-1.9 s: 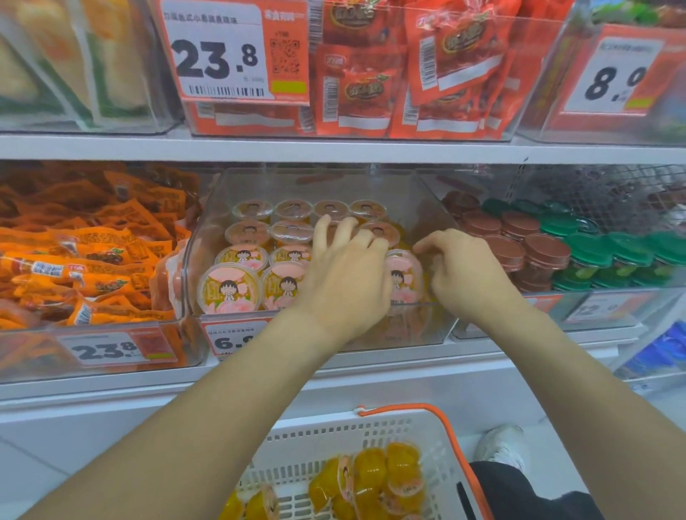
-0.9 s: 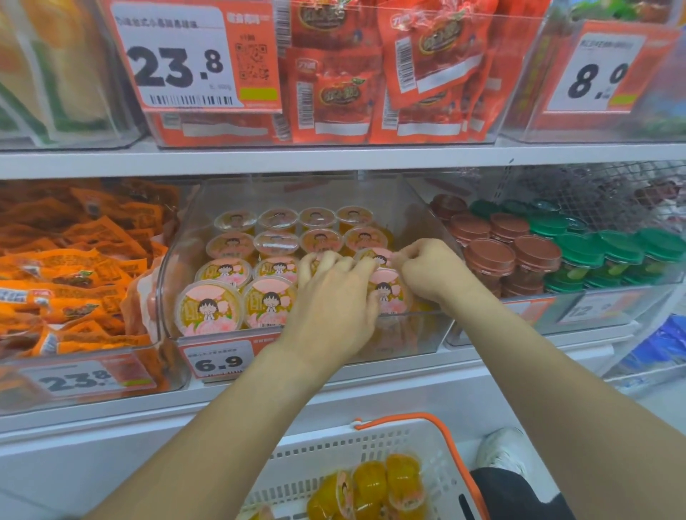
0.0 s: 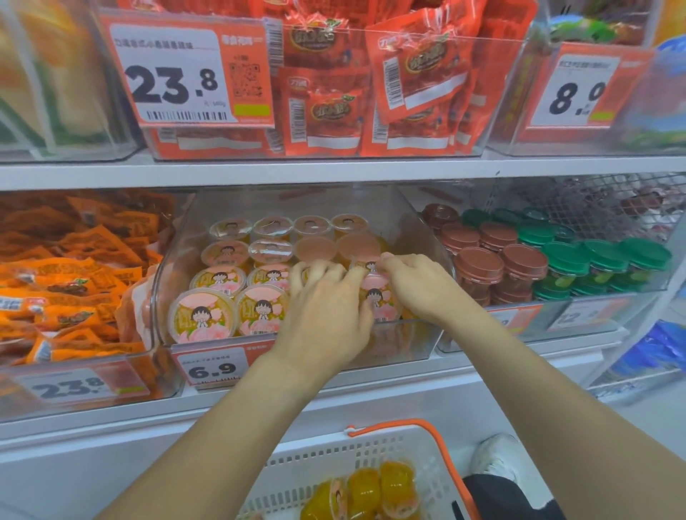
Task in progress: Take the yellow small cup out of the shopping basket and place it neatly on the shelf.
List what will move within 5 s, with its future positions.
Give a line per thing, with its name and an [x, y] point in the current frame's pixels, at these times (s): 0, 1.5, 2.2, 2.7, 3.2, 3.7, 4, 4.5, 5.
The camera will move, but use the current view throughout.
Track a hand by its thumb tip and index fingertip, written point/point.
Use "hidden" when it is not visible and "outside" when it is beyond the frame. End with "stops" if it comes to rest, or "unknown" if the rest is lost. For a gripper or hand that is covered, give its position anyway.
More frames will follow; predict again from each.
yellow jelly cup: hidden hidden outside [271, 451] [280, 362] [280, 334] [282, 321] [261, 238] [218, 222]
yellow jelly cup: hidden hidden outside outside [233, 449] [245, 407] [260, 403] [246, 393] [230, 420]
left hand: [367, 299]/[361, 277] outside outside [267, 500]/[276, 474] [257, 385]/[289, 409] [247, 334]/[268, 356] [257, 342]/[267, 374] [233, 323]/[252, 353] [225, 352]/[232, 387]
right hand: [383, 253]/[382, 284] outside outside [272, 393]/[238, 458] [278, 336]/[241, 352] [301, 345]/[264, 343] [297, 336]/[286, 295] [252, 249]/[263, 210] [206, 225]/[227, 213]

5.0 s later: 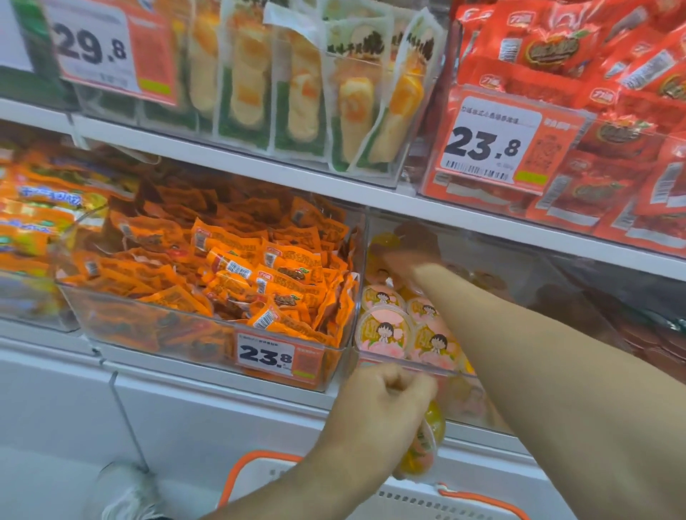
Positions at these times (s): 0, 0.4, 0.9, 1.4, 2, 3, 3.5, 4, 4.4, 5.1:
yellow jelly cup: [421, 442] [419, 430] [448, 381] [416, 360] [431, 292] [383, 263] stops
left hand: [426, 375]/[430, 411] [436, 351]/[426, 390] [459, 378]/[434, 348] [434, 330]/[412, 327] [380, 301]/[380, 284] [396, 355]/[401, 357] [356, 499]/[342, 488] outside outside outside
right hand: [377, 247]/[393, 241] [376, 238]/[400, 230] [468, 321]/[452, 324] [469, 385]/[459, 401] [456, 287]/[420, 292] [423, 263]/[416, 260] outside outside outside outside

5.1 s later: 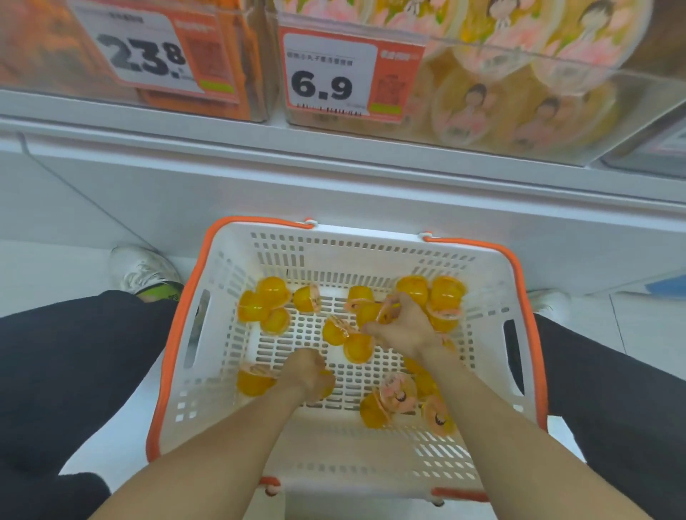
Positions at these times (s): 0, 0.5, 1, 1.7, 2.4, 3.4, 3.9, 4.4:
yellow jelly cup: [377, 314] [345, 235] [360, 95] outside outside outside stops
yellow jelly cup: [318, 383] [290, 284] [232, 162] [298, 102] [259, 56] outside outside outside
left hand: [333, 372]/[322, 365] [317, 212]/[328, 267] [335, 84]/[358, 120] [302, 10]/[359, 71] outside/[307, 0] outside/[408, 16] [405, 111]/[408, 135] [399, 127]/[397, 141]
right hand: [362, 326]/[382, 309] [338, 263]/[361, 217] [332, 171]/[386, 14] outside outside outside outside outside

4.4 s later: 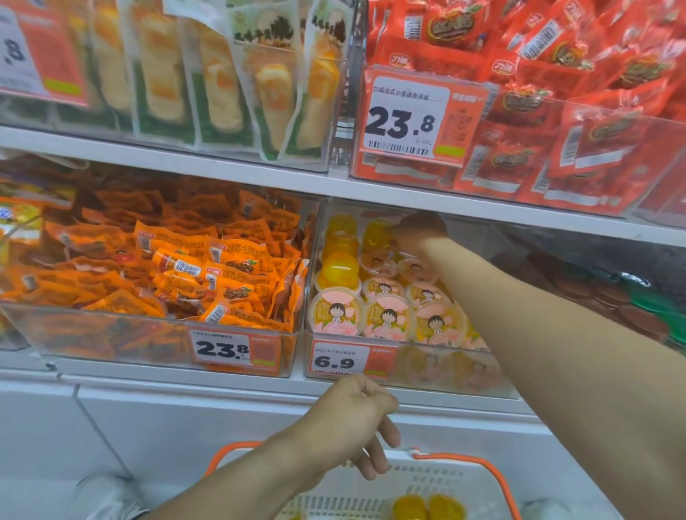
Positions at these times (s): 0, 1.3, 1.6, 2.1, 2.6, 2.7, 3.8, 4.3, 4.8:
yellow jelly cup: hidden outside outside [360, 482] [440, 404] [448, 410] [380, 259] stops
yellow jelly cup: hidden outside outside outside [408, 449] [417, 457] [373, 375] [359, 356] [369, 408]
left hand: [389, 394]/[388, 401] outside/[257, 518] outside [353, 487]/[308, 504] [430, 401]/[422, 413] [440, 401]/[437, 413] [353, 322]/[362, 350] [349, 318]/[389, 330] [367, 314]/[379, 356]
right hand: [393, 228]/[396, 236] outside outside [353, 445]/[336, 458] [458, 363]/[403, 385] [457, 366]/[409, 386] [372, 243]/[386, 262] [387, 304]/[383, 306] [405, 415]/[378, 392]

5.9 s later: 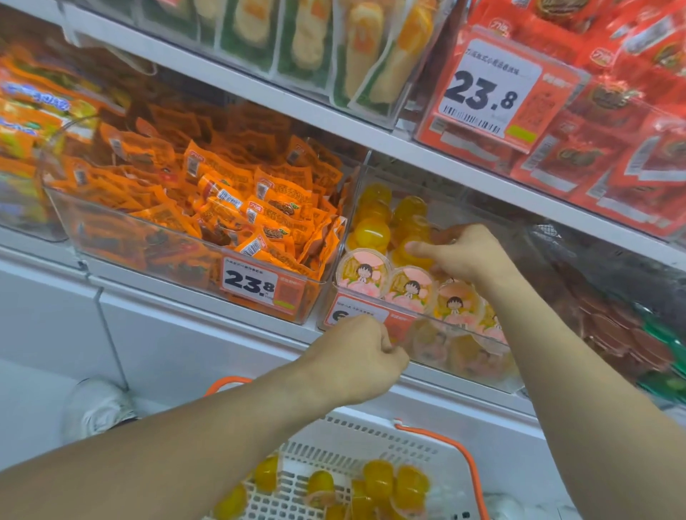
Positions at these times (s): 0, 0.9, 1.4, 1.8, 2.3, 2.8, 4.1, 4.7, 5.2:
yellow jelly cup: hidden outside outside outside [324, 477] [469, 392] [491, 396] [546, 300] [458, 234]
yellow jelly cup: outside outside outside outside [353, 514] [457, 403] [463, 396] [446, 356] [415, 337]
right hand: [403, 242]/[430, 251] outside outside outside [321, 456]/[308, 457] [456, 410]/[441, 360] [500, 372]/[460, 361] [561, 306]/[521, 290] [446, 228]/[459, 236]

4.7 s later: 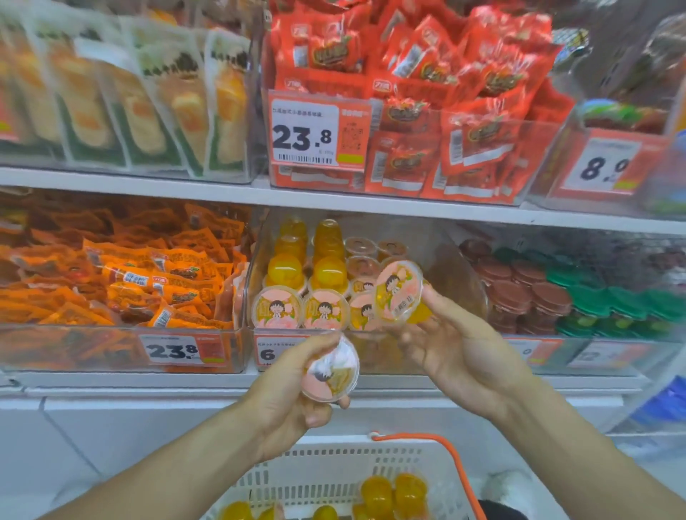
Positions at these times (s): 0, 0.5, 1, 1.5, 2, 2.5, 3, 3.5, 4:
yellow jelly cup: [402, 292] [368, 241] [364, 238] stops
yellow jelly cup: [329, 368] [310, 357] [320, 361] [325, 349] [355, 361] [374, 260] [363, 257] stops
left hand: [342, 341]/[348, 357] [322, 329]/[335, 341] [330, 332]/[344, 348] [324, 334]/[347, 339] [357, 350]/[355, 331] [330, 336]/[335, 373] [344, 352]/[347, 388] [345, 383]/[341, 415] outside
right hand: [420, 292]/[392, 286] [356, 239]/[372, 242] [347, 243]/[370, 239] [368, 276]/[359, 274] [372, 327]/[341, 336] [374, 239]/[386, 248] [370, 252]/[378, 251] [378, 255]/[375, 252] outside

